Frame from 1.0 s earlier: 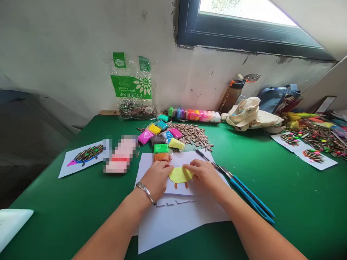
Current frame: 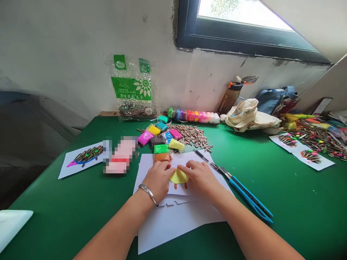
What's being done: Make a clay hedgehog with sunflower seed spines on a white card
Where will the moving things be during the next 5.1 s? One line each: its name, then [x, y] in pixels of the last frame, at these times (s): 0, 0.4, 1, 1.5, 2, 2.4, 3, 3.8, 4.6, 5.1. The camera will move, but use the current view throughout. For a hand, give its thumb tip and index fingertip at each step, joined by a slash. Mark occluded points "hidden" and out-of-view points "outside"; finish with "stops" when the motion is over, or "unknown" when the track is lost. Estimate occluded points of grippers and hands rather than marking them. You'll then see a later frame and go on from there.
green clay packet: [160, 149] [160, 149] [160, 149] [160, 149] [160, 149] [160, 149] [160, 149] [160, 149] [158, 146] [165, 141]
left hand: [168, 175]/[177, 171] [164, 171]/[173, 165] [159, 167]/[166, 163] [162, 165]/[166, 167] [162, 165]/[166, 166] [162, 165]/[166, 167] [163, 165]/[166, 166] [162, 165]/[164, 170] stops
right hand: [185, 179]/[179, 172] [197, 171]/[183, 162] [196, 164]/[190, 167] [190, 153]/[187, 156] [183, 148]/[178, 145] [185, 148]/[181, 143] [176, 139]/[173, 139] [167, 145]/[168, 147] [165, 149]/[164, 145] [173, 140]/[170, 140]

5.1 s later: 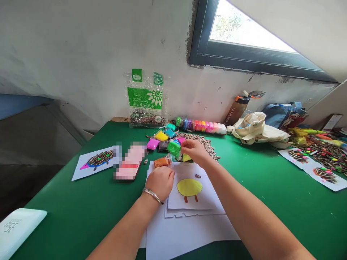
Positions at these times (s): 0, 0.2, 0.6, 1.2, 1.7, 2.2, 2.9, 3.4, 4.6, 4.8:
blue clay packet: [176, 142] [176, 142] [176, 142] [174, 145] [180, 146] [180, 170] [182, 177] [186, 181] [190, 184] [190, 185]
green clay packet: [174, 149] [174, 152] [173, 157] stops
left hand: [172, 171]/[173, 177] [172, 171]/[172, 177] [172, 168]/[171, 176] [172, 170]/[172, 177] [172, 166]/[175, 165] [182, 171]/[179, 162] [186, 175]/[181, 179] [188, 172]/[181, 179] [188, 174]/[181, 181] [190, 176]/[180, 183]
right hand: [182, 149]/[179, 149] [183, 151]/[180, 151] [183, 151]/[180, 154] [180, 150]/[176, 149] [189, 143]/[185, 145] [186, 167]/[185, 167] [185, 174]/[185, 182] [190, 172]/[188, 182] [190, 176]/[189, 182] [188, 177]/[189, 186]

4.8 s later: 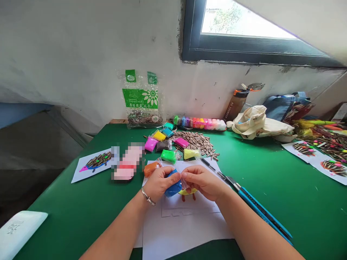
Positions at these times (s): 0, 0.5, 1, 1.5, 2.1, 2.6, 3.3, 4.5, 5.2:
blue clay packet: [173, 184] [173, 184] [174, 184] [174, 184] [174, 174] [178, 174] [176, 172] [175, 175] [180, 174]
left hand: [184, 175]/[175, 182] [184, 175]/[175, 182] [183, 174]/[179, 180] [184, 178]/[181, 179] [180, 169]/[179, 162] [186, 179]/[185, 164] [184, 178]/[182, 162] [185, 178]/[184, 164] [186, 179]/[186, 164]
right hand: [182, 176]/[184, 184] [183, 176]/[184, 184] [182, 177]/[186, 181] [182, 182]/[186, 184] [180, 171]/[189, 180] [187, 163]/[188, 176] [185, 168]/[184, 172] [186, 169]/[184, 176] [183, 169]/[187, 177]

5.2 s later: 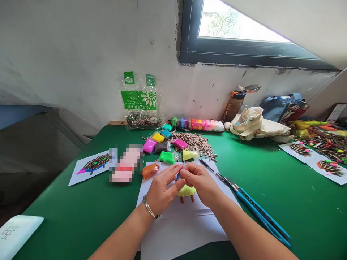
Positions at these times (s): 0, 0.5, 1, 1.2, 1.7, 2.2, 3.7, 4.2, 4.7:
blue clay packet: [178, 176] hidden hidden hidden hidden hidden [184, 170] [175, 173] [174, 172]
left hand: [184, 181]/[184, 165] [179, 174]/[182, 166] [180, 177]/[182, 166] [180, 177]/[184, 167] [181, 180]/[185, 168] [184, 182]/[185, 166] [177, 179]/[182, 189] [173, 177]/[174, 182] [177, 178]/[179, 180]
right hand: [181, 171]/[185, 179] [180, 171]/[178, 179] [178, 172]/[175, 177] [178, 172]/[179, 181] [179, 171]/[178, 177] [180, 172]/[180, 177] [183, 184]/[186, 190] [183, 176]/[184, 181] [187, 175]/[191, 183]

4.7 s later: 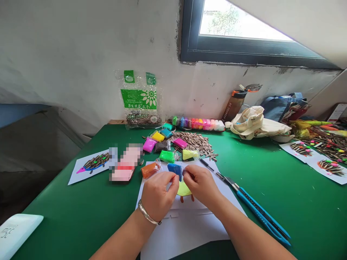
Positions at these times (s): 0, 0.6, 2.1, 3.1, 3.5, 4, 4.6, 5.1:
blue clay packet: [175, 171] [175, 178] [177, 178] [177, 179] [176, 176] [178, 181] [175, 183] [178, 185]
left hand: [177, 178]/[179, 179] [182, 181]/[181, 167] [180, 179]/[182, 171] [179, 178]/[182, 172] [176, 177]/[179, 169] [179, 180]/[182, 177] [185, 184]/[186, 176] [181, 183]/[180, 189]
right hand: [187, 174]/[191, 183] [188, 176]/[192, 183] [182, 176]/[178, 175] [181, 178]/[178, 184] [181, 175]/[181, 179] [181, 177]/[179, 181] [184, 176]/[180, 178] [183, 185]/[182, 185]

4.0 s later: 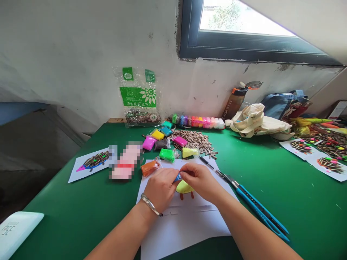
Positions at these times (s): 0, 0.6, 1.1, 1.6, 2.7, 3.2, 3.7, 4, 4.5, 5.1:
blue clay packet: [177, 178] [175, 181] [177, 183] [166, 168] [171, 176] [170, 178] [168, 179] stops
small piece of blue clay: hidden hidden hidden [190, 161] [180, 171] [180, 172] [179, 172] [179, 171] [179, 171] [181, 167]
left hand: [179, 178]/[181, 174] [185, 182]/[186, 173] [181, 181]/[180, 187] [172, 167]/[170, 163] [177, 173]/[180, 171] [178, 174]/[181, 173] [176, 173]/[181, 173] [175, 172]/[179, 165] [178, 172]/[180, 173] [174, 172]/[175, 167]
right hand: [180, 174]/[179, 178] [184, 174]/[180, 175] [183, 183]/[181, 182] [192, 163]/[188, 156] [181, 172]/[180, 171] [182, 173]/[180, 173] [179, 170]/[177, 171] [180, 170]/[178, 169] [181, 168]/[178, 170] [184, 166]/[182, 165]

